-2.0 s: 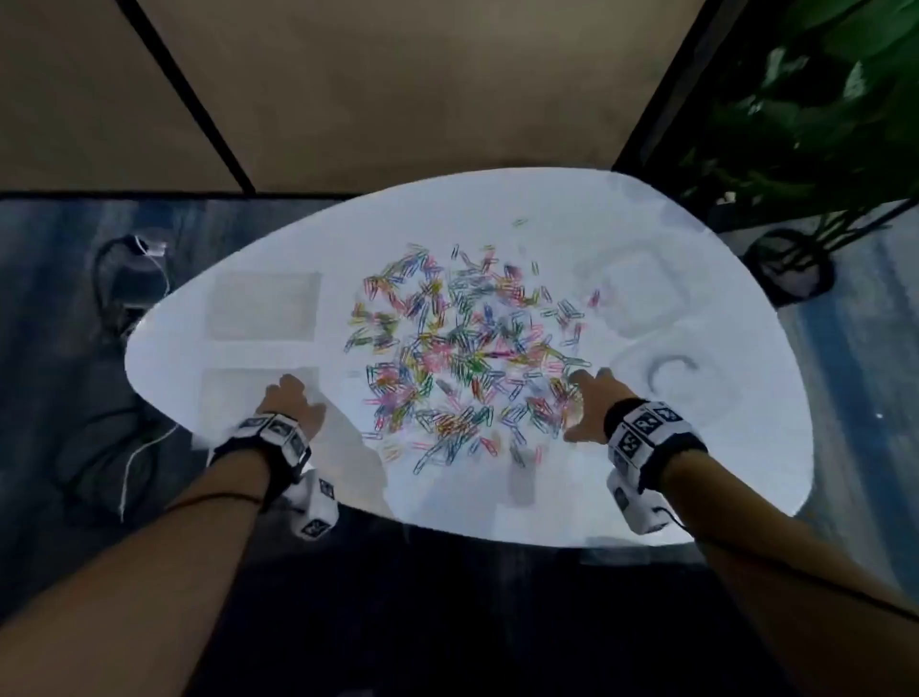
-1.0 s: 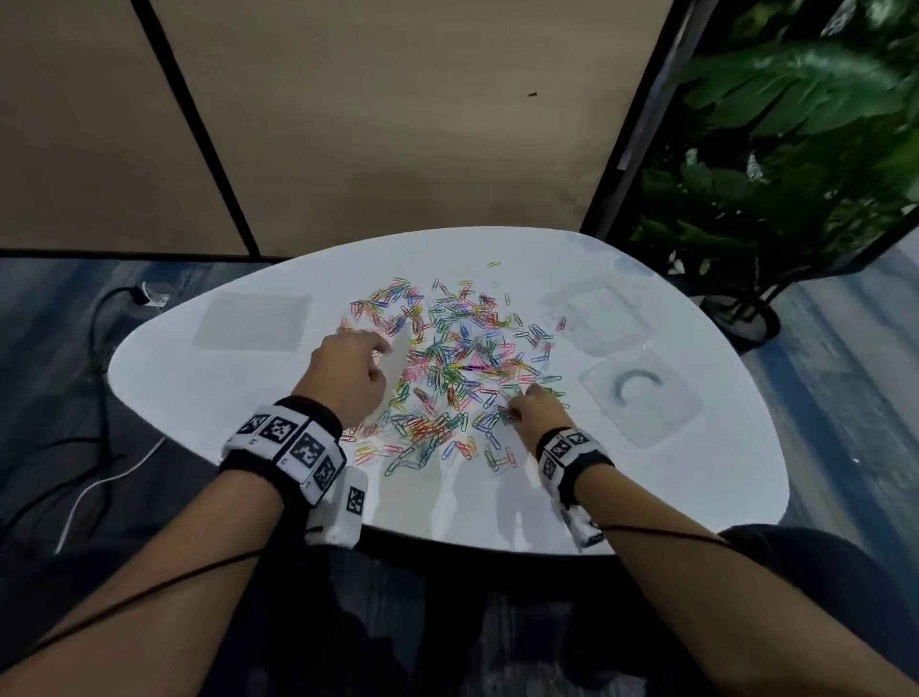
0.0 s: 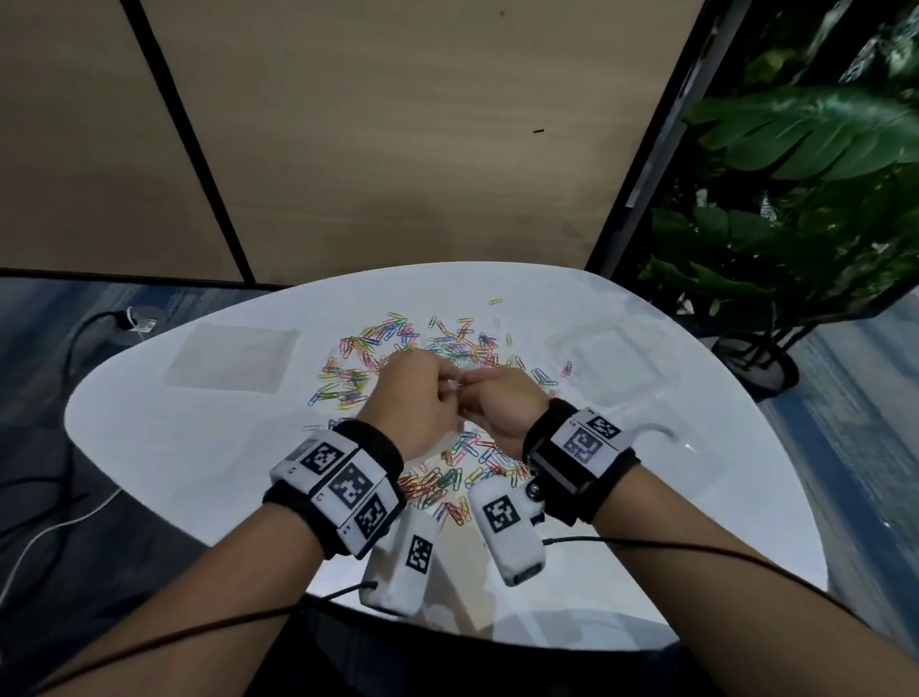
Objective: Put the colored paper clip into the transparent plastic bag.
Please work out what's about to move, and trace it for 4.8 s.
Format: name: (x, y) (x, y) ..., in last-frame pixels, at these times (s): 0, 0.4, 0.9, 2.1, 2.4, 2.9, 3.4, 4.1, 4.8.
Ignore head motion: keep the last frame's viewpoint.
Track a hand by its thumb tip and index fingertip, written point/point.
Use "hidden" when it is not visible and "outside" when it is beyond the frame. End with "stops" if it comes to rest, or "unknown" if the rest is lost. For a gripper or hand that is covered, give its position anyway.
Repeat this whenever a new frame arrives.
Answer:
transparent plastic bag: (442, 428) (429, 418) (417, 387) (445, 440) (443, 416) (397, 397) (384, 407) (413, 450) (393, 395)
left hand: (440, 389)/(458, 385) (423, 367)/(434, 350) (394, 363)/(410, 359) (444, 389)/(459, 380) (421, 378)/(441, 365) (370, 366)/(389, 357) (361, 381)/(379, 365) (417, 389)/(437, 383) (367, 367)/(385, 357)
right hand: (456, 403)/(450, 392) (466, 376)/(439, 378) (501, 492)/(504, 434) (468, 401)/(461, 392) (484, 379)/(468, 372) (510, 502)/(512, 435) (513, 448)/(507, 453) (436, 405)/(433, 399) (536, 516)/(545, 430)

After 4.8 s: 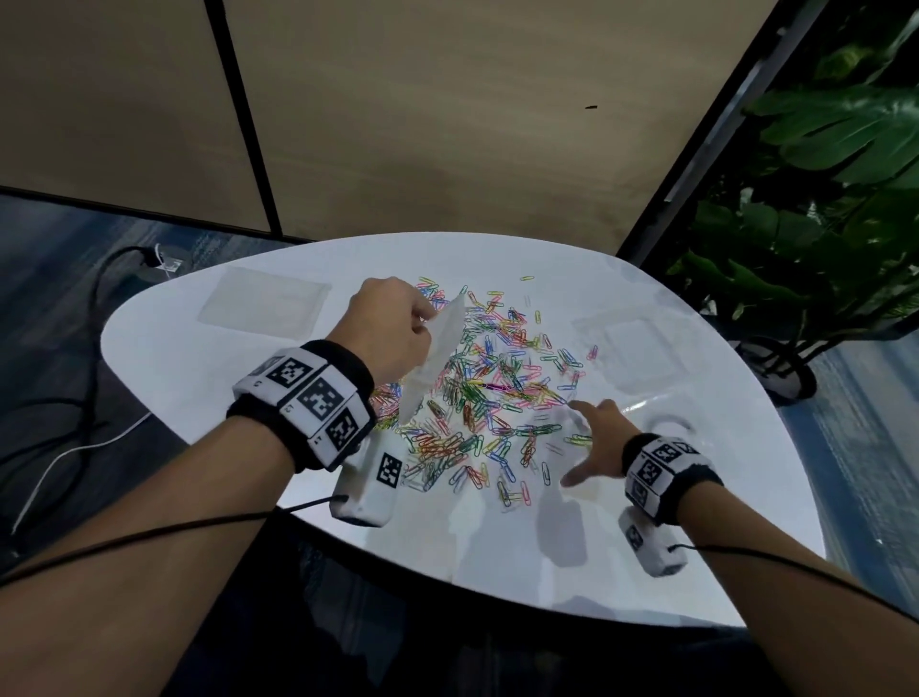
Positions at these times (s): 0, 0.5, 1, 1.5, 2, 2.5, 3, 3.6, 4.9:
transparent plastic bag: (435, 354) (427, 355) (427, 365) (435, 381) (439, 406) (446, 376) (422, 367) (347, 383) (397, 404)
left hand: (414, 322)/(430, 315) (405, 321)/(421, 314) (411, 332)/(427, 320) (425, 346)/(442, 337) (450, 351)/(465, 355) (438, 348)/(449, 331) (398, 338)/(416, 328) (322, 354)/(341, 344) (391, 352)/(409, 347)
right hand: (554, 489)/(567, 409) (482, 467)/(481, 416) (512, 433)/(513, 429) (473, 330)/(465, 329) (467, 360)/(450, 364) (492, 351)/(475, 329) (505, 466)/(512, 424) (450, 445)/(441, 438) (440, 363)/(409, 358)

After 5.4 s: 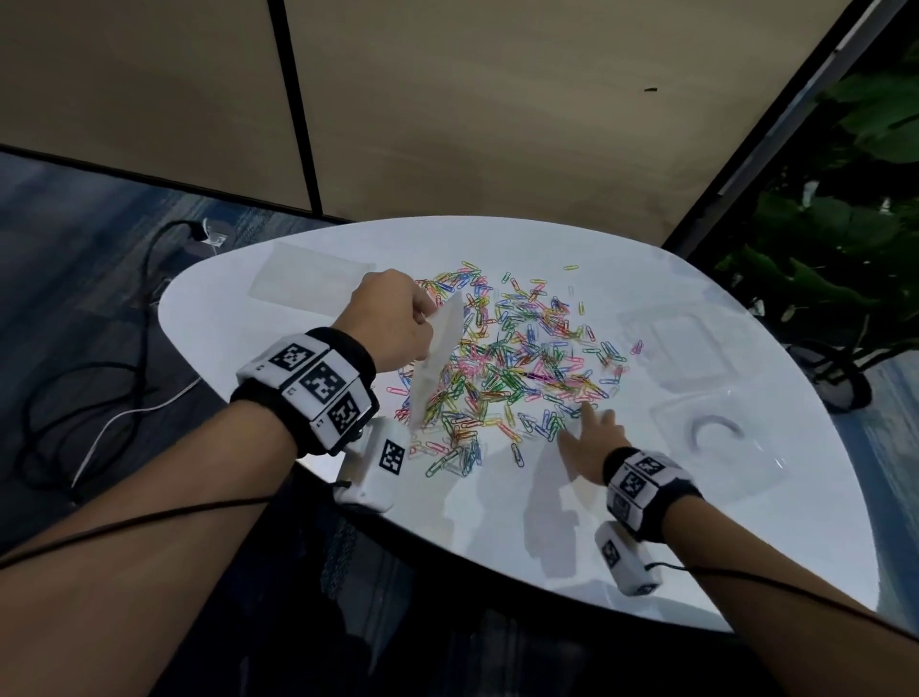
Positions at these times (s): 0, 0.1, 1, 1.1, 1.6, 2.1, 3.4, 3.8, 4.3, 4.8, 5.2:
transparent plastic bag: (437, 356) (434, 352) (427, 364) (432, 365) (423, 394) (426, 362) (419, 400) (420, 397) (427, 359) stops
left hand: (417, 323)/(429, 314) (411, 317)/(424, 306) (416, 334)/(428, 325) (425, 335)/(436, 326) (431, 344)/(448, 337) (417, 334)/(427, 321) (439, 347)/(452, 342) (435, 347)/(449, 338) (416, 335)/(424, 322) (412, 335)/(420, 316) (420, 338)/(427, 322)
right hand: (561, 429)/(588, 403) (530, 429)/(560, 398) (502, 349)/(500, 348) (480, 332)/(473, 333) (462, 348)/(450, 341) (501, 450)/(519, 388) (454, 360)/(451, 353) (453, 368)/(436, 358) (511, 404)/(512, 364) (490, 410)/(482, 412) (490, 324)/(486, 328)

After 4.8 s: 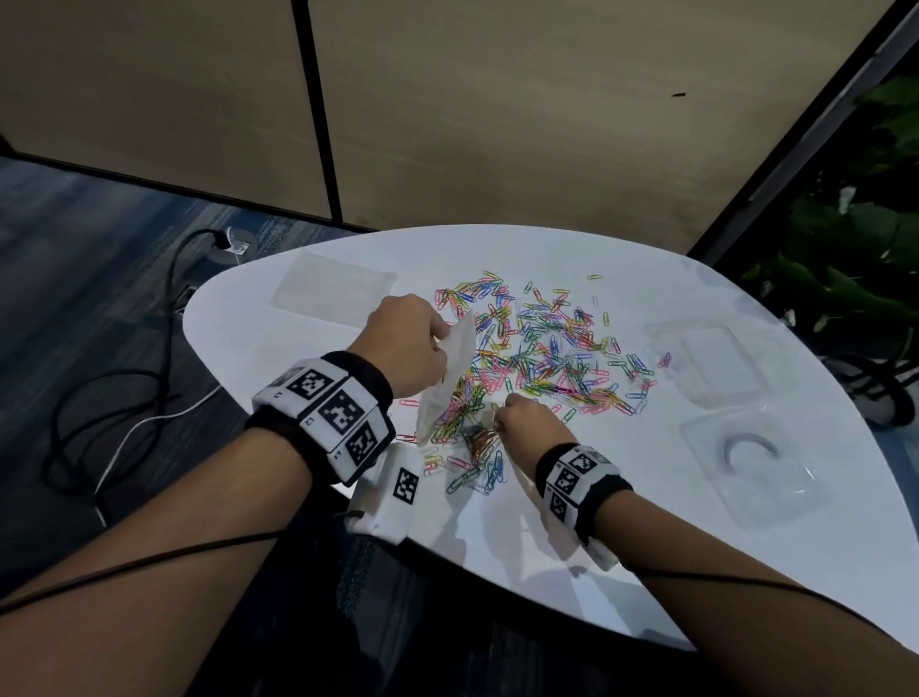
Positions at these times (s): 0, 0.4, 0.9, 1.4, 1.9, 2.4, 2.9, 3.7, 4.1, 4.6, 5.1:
transparent plastic bag: (447, 375) (452, 377) (454, 419) (454, 405) (439, 367) (377, 373) (401, 384) (390, 414) (398, 378) (395, 374) (404, 392)
small bunch of colored paper clips: hidden (517, 351) (484, 378) (469, 361) hidden hidden hidden hidden hidden hidden hidden
left hand: (437, 349)/(444, 329) (444, 351)/(451, 335) (469, 363)/(485, 367) (453, 348)/(473, 344) (409, 319)/(426, 315) (360, 346)/(377, 333) (395, 353)/(410, 343) (405, 358)/(412, 346) (373, 345)/(388, 332) (373, 347)/(390, 342) (402, 349)/(414, 342)
right hand: (512, 424)/(505, 426) (516, 338)/(512, 341) (475, 370)/(470, 375) (476, 365)/(462, 351) (496, 397)/(495, 368) (478, 451)/(470, 451) (478, 346)/(471, 343) (428, 379)/(415, 368) (450, 353)/(440, 349) (463, 406)/(455, 408) (451, 330)/(440, 334)

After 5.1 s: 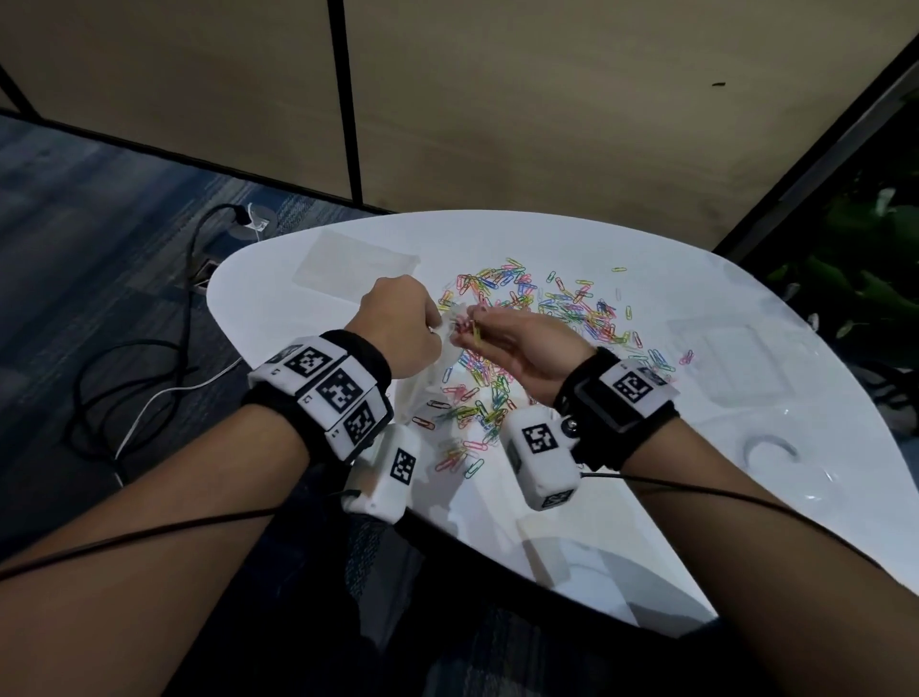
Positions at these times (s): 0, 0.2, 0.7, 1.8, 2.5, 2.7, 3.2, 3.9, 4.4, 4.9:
transparent plastic bag: (428, 374) (432, 383) (424, 392) (429, 365) (433, 366) (439, 367) (450, 400) (440, 390) (428, 355) (429, 362)
small bunch of colored paper clips: hidden hidden hidden hidden (529, 356) (494, 335) (478, 356) hidden hidden hidden
left hand: (429, 330)/(440, 324) (446, 338)/(455, 332) (443, 338)/(456, 331) (405, 330)/(423, 319) (415, 330)/(432, 320) (424, 333)/(438, 322) (468, 350)/(479, 345) (448, 338)/(462, 330) (413, 314)/(432, 305) (421, 339)/(435, 327)
right hand: (479, 314)/(467, 318) (465, 354)/(452, 338) (453, 365)/(442, 360) (496, 448)/(508, 394) (530, 357)/(527, 359) (504, 331)/(498, 337) (474, 366)/(468, 367) (486, 357)/(474, 342) (514, 419)/(537, 379) (536, 389)/(532, 392)

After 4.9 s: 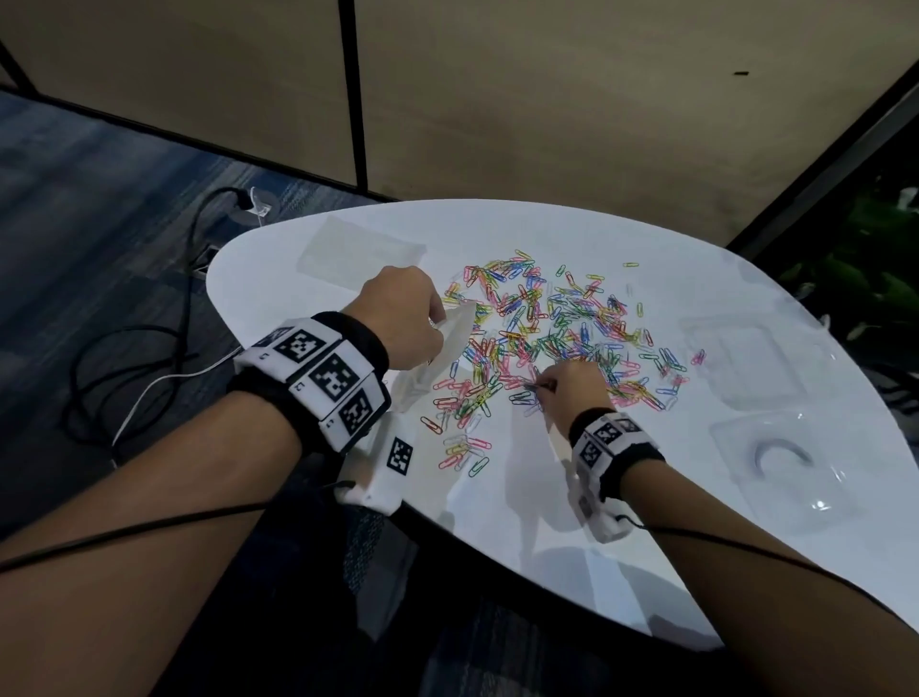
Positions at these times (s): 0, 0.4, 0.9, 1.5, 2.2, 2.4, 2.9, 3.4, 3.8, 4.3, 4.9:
transparent plastic bag: (435, 356) (445, 354) (446, 395) (451, 356) (439, 351) (437, 353) (440, 355) (421, 381) (421, 350) (411, 349) (425, 354)
small bunch of colored paper clips: (533, 384) (518, 344) (478, 349) hidden hidden hidden hidden hidden hidden hidden hidden
left hand: (428, 333)/(442, 320) (435, 321)/(444, 331) (464, 343)/(471, 358) (438, 324)/(446, 333) (427, 311)/(434, 325) (425, 314)/(434, 325) (426, 317)/(435, 326) (421, 324)/(437, 334) (398, 307)/(414, 315) (390, 305)/(402, 314) (410, 311)/(423, 322)
right hand: (543, 385)/(539, 389) (520, 336)/(512, 334) (471, 369)/(462, 362) (611, 471)/(618, 454) (525, 381)/(512, 344) (523, 370)/(518, 371) (502, 313)/(497, 307) (456, 350)/(423, 344) (467, 461)/(471, 425) (445, 428)/(433, 414) (498, 339)/(499, 329)

